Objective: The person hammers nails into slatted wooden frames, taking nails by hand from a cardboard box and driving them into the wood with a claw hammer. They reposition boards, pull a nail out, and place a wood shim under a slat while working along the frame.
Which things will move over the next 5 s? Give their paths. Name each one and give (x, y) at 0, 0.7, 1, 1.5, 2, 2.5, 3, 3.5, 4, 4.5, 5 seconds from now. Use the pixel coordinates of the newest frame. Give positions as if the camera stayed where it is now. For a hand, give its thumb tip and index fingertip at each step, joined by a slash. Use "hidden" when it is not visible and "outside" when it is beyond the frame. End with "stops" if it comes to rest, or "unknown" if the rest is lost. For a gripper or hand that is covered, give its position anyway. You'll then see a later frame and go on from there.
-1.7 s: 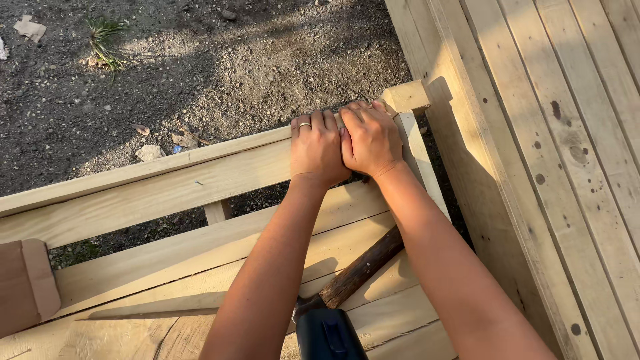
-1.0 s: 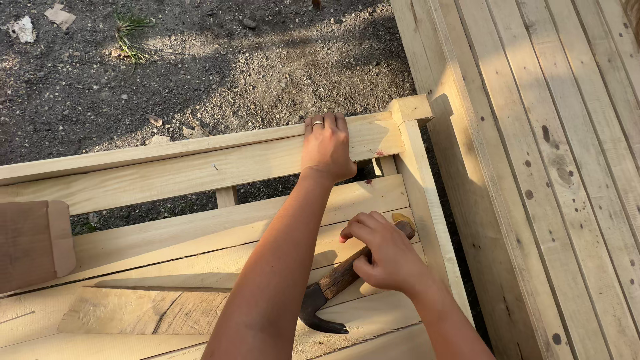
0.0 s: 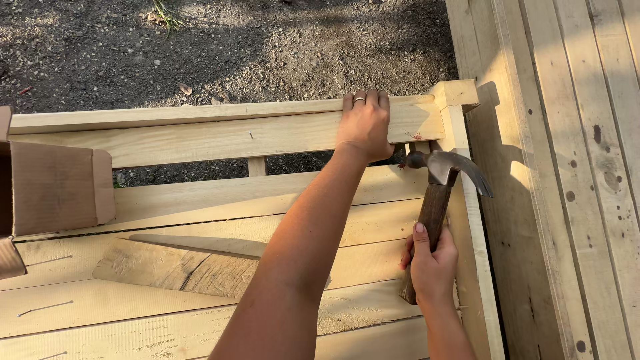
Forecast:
claw hammer with wooden handle: (436, 205) (435, 186) (434, 184) (440, 180) (440, 182) (349, 199) (290, 145) (304, 130) (344, 210) (389, 219) (381, 240)
left hand: (388, 147)/(378, 96) (382, 144)/(377, 94) (336, 178)/(330, 152) (249, 132)/(213, 98) (232, 120)/(225, 98) (232, 117)/(226, 98) (234, 118)/(228, 97) (232, 115)/(231, 98) (229, 115)/(228, 98) (314, 116)/(311, 90) (376, 156)/(379, 111)
right hand: (418, 224)/(415, 233) (417, 194)/(421, 213) (415, 191)/(421, 209) (427, 188)/(429, 204) (426, 192)/(428, 207) (346, 219)/(351, 230) (298, 175)/(314, 177) (312, 171)/(326, 169) (343, 227)/(351, 235) (389, 239)/(403, 219) (407, 142)/(403, 137)

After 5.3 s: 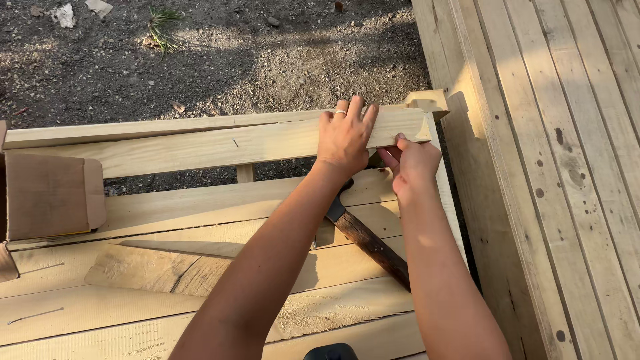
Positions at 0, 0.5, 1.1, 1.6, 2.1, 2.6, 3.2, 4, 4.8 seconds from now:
claw hammer with wooden handle: (361, 237) (361, 237) (361, 237) (361, 237) (361, 237) (361, 237) (361, 237) (361, 237) (351, 221)
long pale wooden slat: (236, 146) (238, 148) (235, 151) (233, 148) (234, 147) (236, 146) (252, 143) stops
left hand: (355, 148)/(372, 104) (370, 151)/(355, 100) (355, 145)/(340, 105) (358, 146)/(353, 107) (353, 143)/(347, 115) (344, 165)/(346, 103) (150, 138)/(164, 119) (104, 178)/(110, 180) (241, 140)/(246, 128)
right hand: (398, 141)/(398, 136) (398, 143)/(405, 140) (363, 132)/(363, 105) (367, 129)/(375, 110) (365, 130)/(370, 109) (364, 125)/(365, 109) (226, 108)/(218, 72) (179, 196)/(178, 184) (352, 253)/(370, 223)

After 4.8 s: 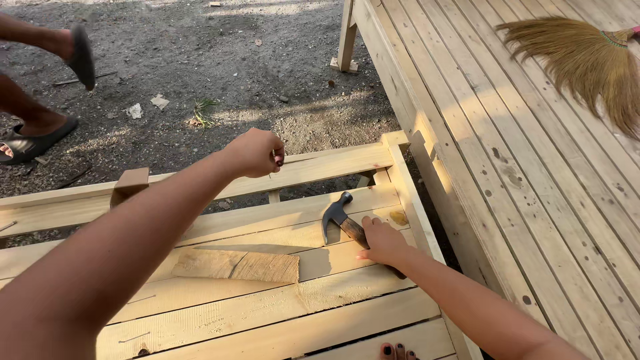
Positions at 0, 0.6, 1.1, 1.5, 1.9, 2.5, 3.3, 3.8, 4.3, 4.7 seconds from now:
claw hammer with wooden handle: (354, 230) (435, 201) (430, 183) (428, 159) (425, 164) (414, 166) (410, 170) (420, 170) (420, 172) (422, 163)
small steel nail: (277, 160) (366, 153) (379, 156) (383, 158) stops
left hand: (273, 170)/(276, 163) (368, 153)/(363, 152) (379, 155)/(376, 155) (383, 158)/(380, 159) (385, 160)/(382, 160) (383, 160)/(380, 161) (384, 162)/(380, 162) (377, 162)/(382, 152) (385, 157)/(381, 156) (385, 160)/(381, 158)
right hand: (358, 255)/(369, 232) (420, 216)/(423, 221) (419, 202)/(421, 204) (422, 180)/(427, 185) (419, 181)/(424, 190) (408, 182)/(422, 188) (407, 185)/(419, 192) (414, 185)/(423, 196) (413, 186)/(423, 200) (416, 177)/(422, 187)

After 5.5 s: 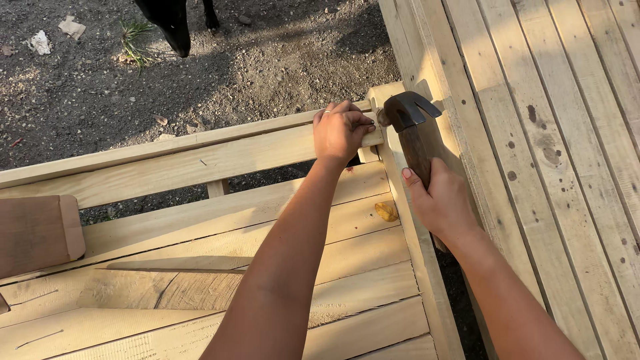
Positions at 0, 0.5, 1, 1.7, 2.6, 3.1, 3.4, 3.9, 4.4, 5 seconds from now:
claw hammer with wooden handle: (415, 152) (405, 151) (404, 154) (394, 159) (396, 183) (332, 261) stops
left hand: (372, 127)/(368, 125) (343, 112)/(333, 92) (342, 118)/(337, 102) (336, 122)/(339, 102) (329, 118)/(331, 90) (312, 172)/(296, 130) (292, 162)/(292, 134) (287, 164)/(291, 137) (312, 171)/(297, 114) (316, 154)/(299, 108)
right hand: (402, 168)/(422, 176) (397, 173)/(416, 183) (400, 175)/(417, 181) (389, 175)/(410, 184) (387, 198)/(400, 203) (330, 223)/(333, 208) (341, 156)/(337, 138) (343, 144)/(335, 128) (327, 142)/(322, 126) (309, 150)/(322, 106)

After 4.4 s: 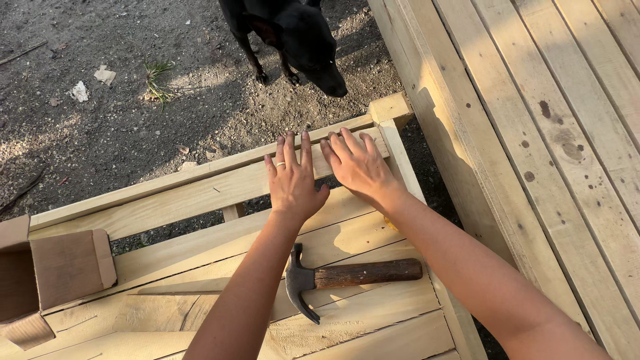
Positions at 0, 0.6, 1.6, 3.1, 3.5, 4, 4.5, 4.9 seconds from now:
claw hammer with wooden handle: (346, 275) (346, 275) (346, 275) (428, 225) (400, 198) (394, 196) (397, 174) (392, 170)
left hand: (322, 186)/(302, 133) (325, 169)/(305, 127) (330, 156)/(319, 131) (368, 157)/(329, 117) (341, 149)/(330, 120) (342, 149)/(332, 122) (364, 164)/(332, 118) (380, 166)/(332, 118)
right hand: (334, 156)/(328, 142) (317, 166)/(326, 123) (335, 157)/(332, 128) (406, 245)/(408, 241) (385, 216)/(399, 229) (381, 207)/(393, 220) (388, 177)/(404, 190) (382, 176)/(397, 183)

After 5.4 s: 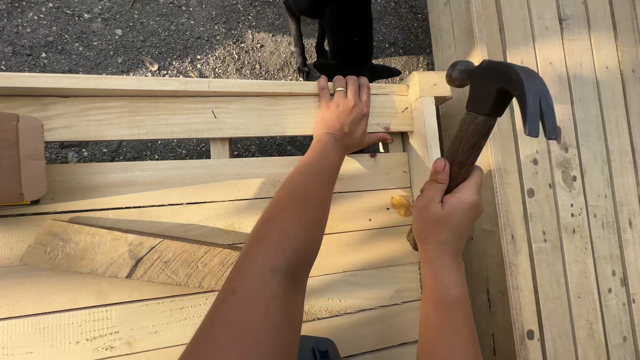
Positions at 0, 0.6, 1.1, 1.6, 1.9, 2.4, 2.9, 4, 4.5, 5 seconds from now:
claw hammer with wooden handle: (468, 142) (436, 196) (421, 162) (433, 138) (432, 139) (425, 147) (449, 132) (434, 126) (395, 138) (287, 166)
long pale wooden slat: (214, 117) (215, 117) (216, 116) (212, 117) (213, 118) (215, 119) (214, 121) (208, 120) (171, 125) (171, 125)
left hand: (391, 142)/(357, 78) (392, 140)/(359, 77) (377, 111)/(361, 74) (370, 113)/(360, 78) (372, 113)/(359, 77) (372, 107)/(364, 66) (364, 110)/(362, 72) (365, 109)/(363, 72) (288, 93)/(307, 70) (180, 151)/(196, 130)
right hand: (435, 160)/(437, 175) (417, 202)/(416, 218) (404, 178)/(407, 199) (422, 149)/(437, 171) (415, 155)/(431, 172) (410, 162)/(421, 179) (423, 155)/(429, 167) (415, 142)/(421, 162) (384, 148)/(391, 164) (281, 181)/(294, 195)

